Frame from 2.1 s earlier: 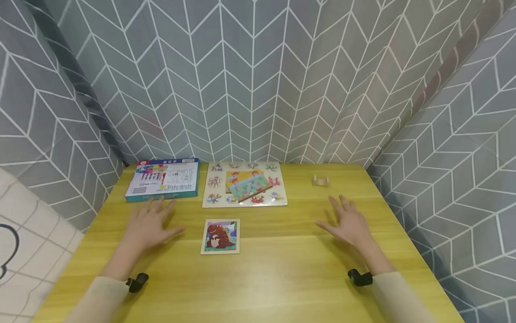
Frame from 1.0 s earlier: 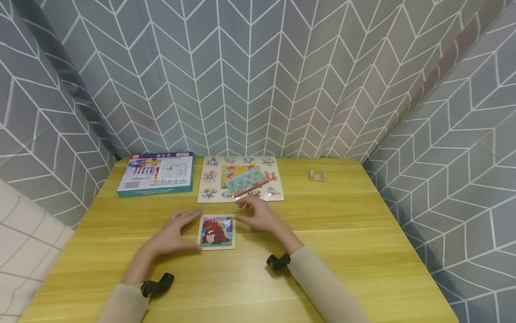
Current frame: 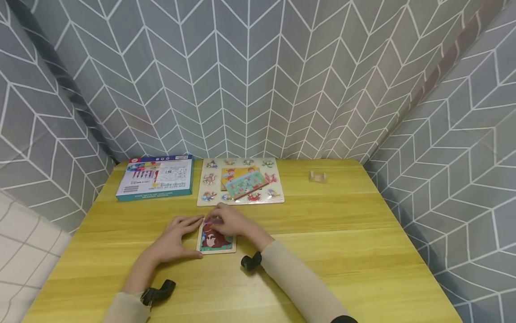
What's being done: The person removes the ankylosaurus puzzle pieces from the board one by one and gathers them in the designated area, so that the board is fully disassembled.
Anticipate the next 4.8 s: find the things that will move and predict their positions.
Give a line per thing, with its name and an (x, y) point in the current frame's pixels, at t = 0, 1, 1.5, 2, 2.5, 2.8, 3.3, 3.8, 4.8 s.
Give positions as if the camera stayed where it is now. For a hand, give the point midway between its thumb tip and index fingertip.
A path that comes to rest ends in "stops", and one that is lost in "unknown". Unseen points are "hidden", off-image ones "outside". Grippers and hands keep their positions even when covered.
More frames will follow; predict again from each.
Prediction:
purple and brown corner puzzle piece: (209, 224) (208, 224) (209, 223) (214, 218) (247, 213) stops
right hand: (205, 225) (206, 223) (203, 226) (211, 219) (244, 213) (244, 215) (242, 217) (229, 213) (210, 227)

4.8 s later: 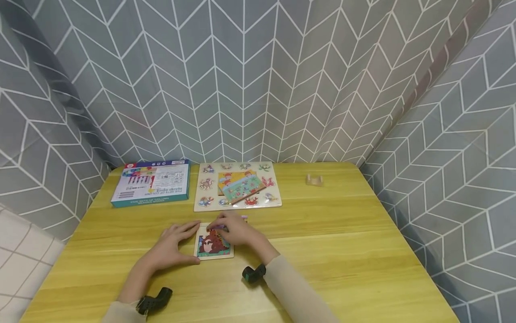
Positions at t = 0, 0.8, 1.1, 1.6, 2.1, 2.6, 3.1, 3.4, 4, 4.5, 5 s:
lilac and brown edge puzzle piece: (217, 229) (216, 228) (216, 228) (215, 228) (216, 229) (215, 226) (250, 217) (261, 219) stops
right hand: (207, 231) (210, 229) (210, 229) (210, 231) (211, 231) (213, 227) (249, 218) (258, 220) (258, 220) (258, 220) (252, 214)

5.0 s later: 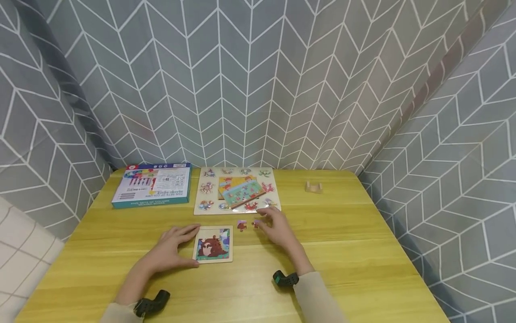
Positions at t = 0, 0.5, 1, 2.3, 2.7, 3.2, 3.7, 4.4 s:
white and teal corner puzzle piece: (225, 233) (225, 233) (224, 235) (223, 233) (224, 232) (266, 216) (275, 222) (274, 224)
right hand: (252, 218) (218, 237) (218, 240) (221, 233) (222, 231) (265, 216) (274, 223) (272, 223)

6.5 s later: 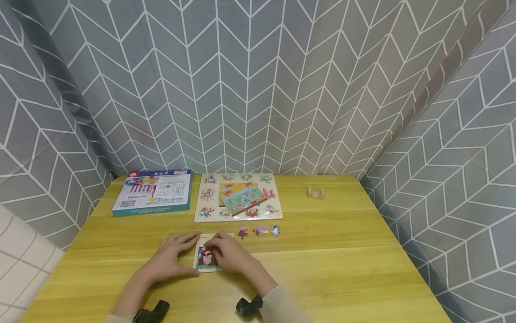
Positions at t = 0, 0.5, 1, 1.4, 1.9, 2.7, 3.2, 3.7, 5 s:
dinosaur face puzzle piece: (204, 252) (204, 253) (204, 253) (204, 252) (205, 252) (207, 246) (243, 241) (242, 248) (241, 249)
right hand: (206, 250) (206, 250) (203, 253) (202, 251) (202, 251) (206, 246) (242, 241) (241, 249) (238, 242)

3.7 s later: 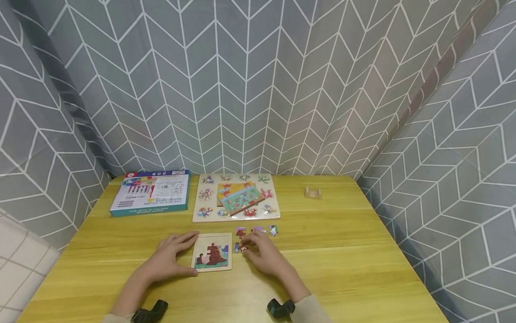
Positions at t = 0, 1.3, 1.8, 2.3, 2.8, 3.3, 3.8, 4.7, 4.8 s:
reddish-brown puzzle piece: (213, 250) (213, 250) (213, 250) (213, 249) (213, 249) (212, 250) (213, 248) (227, 237) (238, 233)
right hand: (239, 248) (236, 242) (209, 246) (209, 250) (210, 249) (211, 249) (208, 251) (225, 236) (234, 234)

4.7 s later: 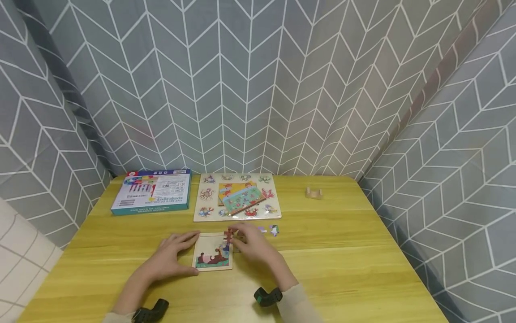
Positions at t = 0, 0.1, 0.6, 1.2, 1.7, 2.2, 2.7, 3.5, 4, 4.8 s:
reddish-brown puzzle piece: (228, 237) (239, 233) (260, 241) stops
right hand: (226, 235) (235, 233) (257, 241) (258, 246) (260, 247) (253, 241) (223, 247) (220, 253) stops

